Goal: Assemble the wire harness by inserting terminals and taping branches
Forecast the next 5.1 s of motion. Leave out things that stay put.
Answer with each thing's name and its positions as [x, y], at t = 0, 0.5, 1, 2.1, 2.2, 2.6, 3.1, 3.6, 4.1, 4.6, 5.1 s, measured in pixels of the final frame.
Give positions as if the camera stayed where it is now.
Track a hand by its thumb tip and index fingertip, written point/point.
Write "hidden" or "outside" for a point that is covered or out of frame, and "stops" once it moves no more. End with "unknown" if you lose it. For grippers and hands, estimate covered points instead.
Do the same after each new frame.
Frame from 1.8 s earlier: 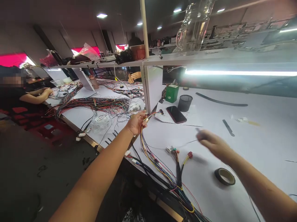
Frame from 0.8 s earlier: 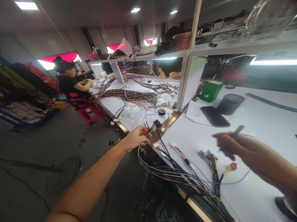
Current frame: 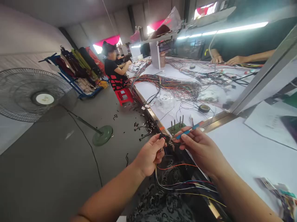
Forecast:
multicolored wire harness with black connector: [164, 139] [171, 148] [173, 148] [170, 150] [170, 150] [170, 150] [171, 149] [172, 150] stops
blue and orange pin tool: [187, 132] [190, 139] [192, 137] [192, 139] [192, 139] [192, 139] [190, 142] [191, 139] stops
left hand: [164, 138]/[165, 138] [172, 147]/[167, 147] [173, 151]/[174, 147] [170, 152]/[171, 149] [170, 152]/[172, 149] [170, 152]/[172, 149] [170, 152]/[174, 150] [171, 153]/[174, 150] stops
right hand: [183, 135]/[182, 132] [189, 139]/[185, 138] [190, 140]/[184, 138] [189, 144]/[182, 140] [189, 145]/[183, 141] [188, 145]/[183, 143] [185, 148]/[181, 146] [186, 144]/[183, 142] [188, 145]/[183, 144] stops

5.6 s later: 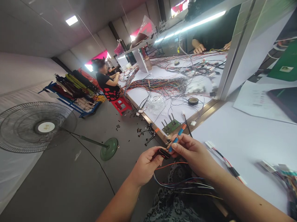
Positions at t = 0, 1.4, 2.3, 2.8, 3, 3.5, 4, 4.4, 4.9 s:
blue and orange pin tool: [177, 138] [178, 139] [177, 138] [179, 140] [179, 138] [179, 139] [178, 138] [179, 141] [183, 143]
right hand: [172, 144]/[171, 145] [173, 146]/[171, 147] [171, 145]/[171, 146] [175, 146]/[172, 146] [174, 145]/[172, 146] [173, 145]/[172, 146] [173, 144]/[172, 146] [173, 149]/[173, 149] [174, 151]/[171, 150]

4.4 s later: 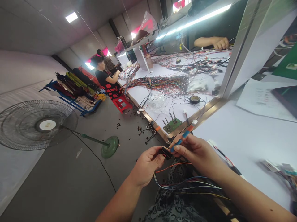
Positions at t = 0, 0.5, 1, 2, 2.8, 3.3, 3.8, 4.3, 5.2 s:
multicolored wire harness with black connector: [166, 152] [165, 151] [167, 152] [166, 154] [170, 151] [174, 151] [174, 152] [194, 142] outside
blue and orange pin tool: [181, 140] [184, 142] [182, 136] [181, 137] [182, 134] [184, 133] [184, 134] [195, 122] outside
left hand: [164, 155]/[167, 150] [163, 155]/[166, 149] [164, 155]/[167, 149] [172, 157]/[171, 154] [178, 156]/[176, 148] [181, 155]/[181, 151] [182, 154]/[180, 151] [190, 134]/[202, 140] outside
right hand: [175, 147]/[174, 147] [175, 150]/[173, 148] [176, 146]/[174, 145] [174, 143]/[173, 144] [177, 139]/[180, 119] [180, 138]/[184, 116] [179, 138]/[183, 118] [194, 123]/[189, 120] outside

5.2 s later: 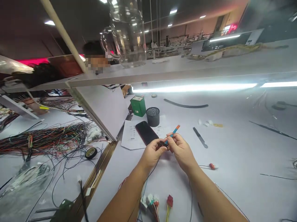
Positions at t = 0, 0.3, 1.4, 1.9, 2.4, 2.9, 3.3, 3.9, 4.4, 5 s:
multicolored wire harness with black connector: [164, 144] [164, 145] [164, 147] [165, 147] [165, 147] [165, 147] [164, 148] [165, 147] [165, 149] [167, 150]
blue and orange pin tool: [173, 134] [174, 136] [177, 137] stops
right hand: [170, 137]/[168, 137] [173, 135]/[170, 137] [172, 141]/[171, 140] [171, 142]/[170, 141] [170, 142]/[169, 141] [171, 142]/[169, 142] [171, 145]/[168, 144] [172, 143]/[170, 141] [172, 141]/[171, 143] [172, 141]/[172, 145]

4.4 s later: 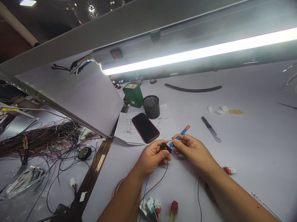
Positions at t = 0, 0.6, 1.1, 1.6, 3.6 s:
multicolored wire harness with black connector: [166, 149] [168, 150] [168, 150] [168, 151] outside
blue and orange pin tool: [180, 136] [179, 137] [177, 135] [176, 136] outside
left hand: [169, 151]/[169, 143] [169, 153]/[170, 145] [170, 153]/[169, 147] [171, 154]/[169, 148] outside
right hand: [173, 140]/[173, 140] [173, 140]/[174, 144] [173, 140]/[185, 121] [172, 141]/[177, 123] outside

